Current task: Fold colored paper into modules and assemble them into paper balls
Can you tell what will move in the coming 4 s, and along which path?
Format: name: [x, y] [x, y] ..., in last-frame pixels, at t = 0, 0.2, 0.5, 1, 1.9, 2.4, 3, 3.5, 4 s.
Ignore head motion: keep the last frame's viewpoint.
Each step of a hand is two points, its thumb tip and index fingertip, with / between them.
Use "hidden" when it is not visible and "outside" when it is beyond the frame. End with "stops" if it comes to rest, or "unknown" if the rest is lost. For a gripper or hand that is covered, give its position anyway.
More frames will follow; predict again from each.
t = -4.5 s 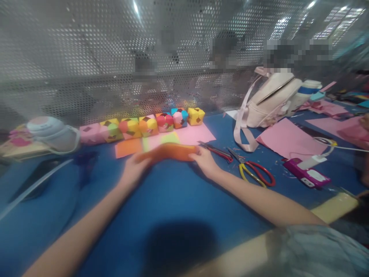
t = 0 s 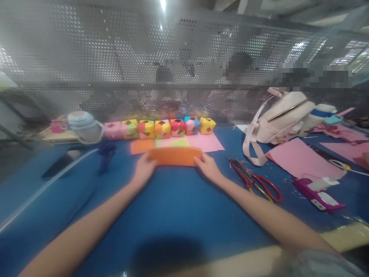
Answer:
orange paper strip: [176, 157] [166, 152] [152, 150] [152, 151] [153, 153] [155, 154] [157, 155] [155, 145] [168, 151]
small green paper square stack: [180, 142] [180, 142] [180, 142] [180, 142] [181, 141] [197, 141] stops
left hand: [156, 161]/[156, 154] [147, 158]/[147, 151] [136, 156]/[136, 150] [135, 157]/[136, 151] [135, 157]/[136, 151] [137, 158]/[137, 151] [142, 156]/[140, 151] [143, 153]/[141, 151] [146, 151]/[147, 153]
right hand: [195, 158]/[192, 157] [187, 152]/[186, 152] [171, 149]/[168, 145] [172, 150]/[168, 144] [181, 146]/[185, 140] [197, 136]/[198, 133] [171, 161]/[171, 160] [177, 150]/[176, 155] [193, 163]/[186, 160]

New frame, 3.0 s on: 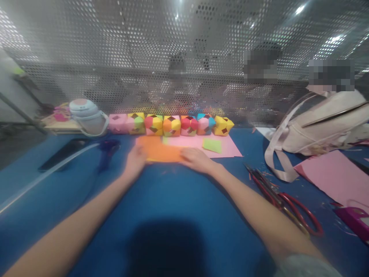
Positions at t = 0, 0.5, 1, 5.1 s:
orange paper strip: [164, 154] [163, 143] [176, 150] [207, 210]
yellow paper strip: hidden [161, 154] [167, 154] [170, 153]
left hand: [147, 154]/[145, 147] [148, 150]/[146, 147] [151, 149]/[153, 152] unknown
right hand: [179, 163]/[178, 161] [186, 150]/[184, 156] [206, 170]/[197, 164] unknown

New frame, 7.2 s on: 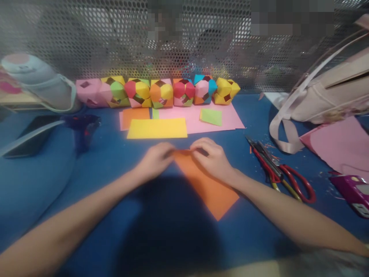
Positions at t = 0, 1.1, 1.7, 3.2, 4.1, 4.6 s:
orange paper strip: [208, 182] [207, 186] [208, 189] [208, 191] [207, 193] [201, 187]
left hand: [171, 156]/[176, 154] [164, 153]/[170, 156] [167, 154]/[168, 158] [169, 154]/[169, 157] [169, 154]/[170, 157] [179, 169]/[175, 181]
right hand: [195, 150]/[191, 154] [189, 157]/[185, 161] [189, 164]/[184, 168] [187, 168]/[186, 174] [190, 173]/[193, 182] [190, 180]/[189, 180]

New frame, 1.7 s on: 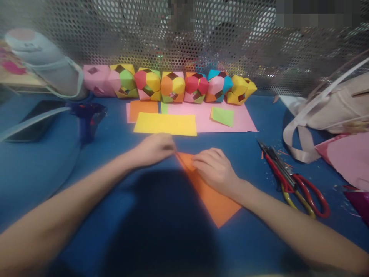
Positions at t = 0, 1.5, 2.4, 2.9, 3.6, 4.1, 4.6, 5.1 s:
orange paper strip: [209, 189] [209, 191] [207, 192] [202, 186] [204, 196] [205, 194] stops
left hand: [174, 151]/[174, 155] [176, 151]/[175, 154] [176, 152]/[176, 155] [186, 168]/[181, 179] [184, 173]/[192, 168] [175, 153]/[177, 154] [173, 148]/[175, 154] [175, 149]/[175, 156]
right hand: [198, 164]/[192, 168] [195, 167]/[193, 174] [198, 173]/[199, 183] [197, 181]/[195, 180] [196, 167]/[190, 170] [199, 167]/[191, 168] stops

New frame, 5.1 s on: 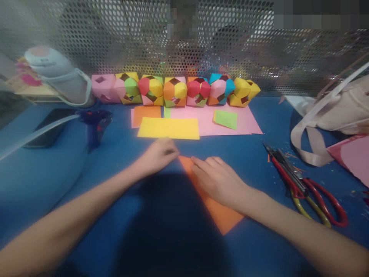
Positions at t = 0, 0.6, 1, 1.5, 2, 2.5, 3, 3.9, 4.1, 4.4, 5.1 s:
orange paper strip: [212, 198] [211, 198] [211, 197] [212, 198] [211, 198] [211, 198] [212, 197] [212, 192] [212, 191] [211, 196] [212, 189]
left hand: [178, 152]/[178, 159] [177, 152]/[178, 157] [175, 152]/[180, 157] [179, 153]/[181, 159] [185, 169]/[180, 171] [185, 168]/[181, 169] [187, 168]/[182, 170] [185, 173]/[184, 170] [184, 173]/[184, 168] [186, 170]/[188, 164] [185, 169]/[180, 168]
right hand: [202, 172]/[194, 169] [202, 173]/[192, 169] [202, 172]/[195, 170] [199, 172]/[200, 181] [198, 174]/[199, 180] [196, 175]/[199, 182] [204, 181]/[202, 186] [218, 174]/[208, 169] [224, 176]/[215, 174] [214, 176]/[202, 165] [226, 176]/[217, 172]

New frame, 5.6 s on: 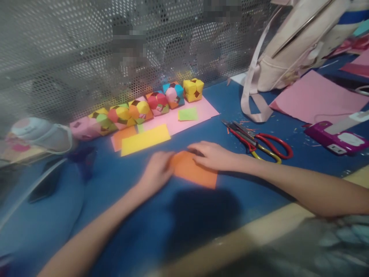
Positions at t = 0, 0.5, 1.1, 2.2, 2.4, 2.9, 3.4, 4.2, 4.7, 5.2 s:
orange paper strip: [194, 169] [175, 123] [192, 171] [177, 143] [177, 145] [178, 145] [179, 145] [177, 145] [177, 145] [179, 149]
left hand: [171, 165]/[175, 155] [169, 149]/[168, 144] [176, 168]/[178, 167] [175, 159]/[171, 157] [175, 160]/[171, 156] [173, 160]/[168, 150] [174, 161]/[169, 151] [174, 162]/[177, 162] [172, 163]/[178, 162] [170, 163]/[175, 162]
right hand: [194, 157]/[186, 151] [188, 145]/[184, 132] [191, 157]/[187, 159] [189, 152]/[197, 156] [189, 152]/[198, 157] [189, 153]/[198, 156] [188, 153]/[195, 155] [188, 153]/[187, 153] [192, 160]/[186, 162] [212, 153]/[204, 156]

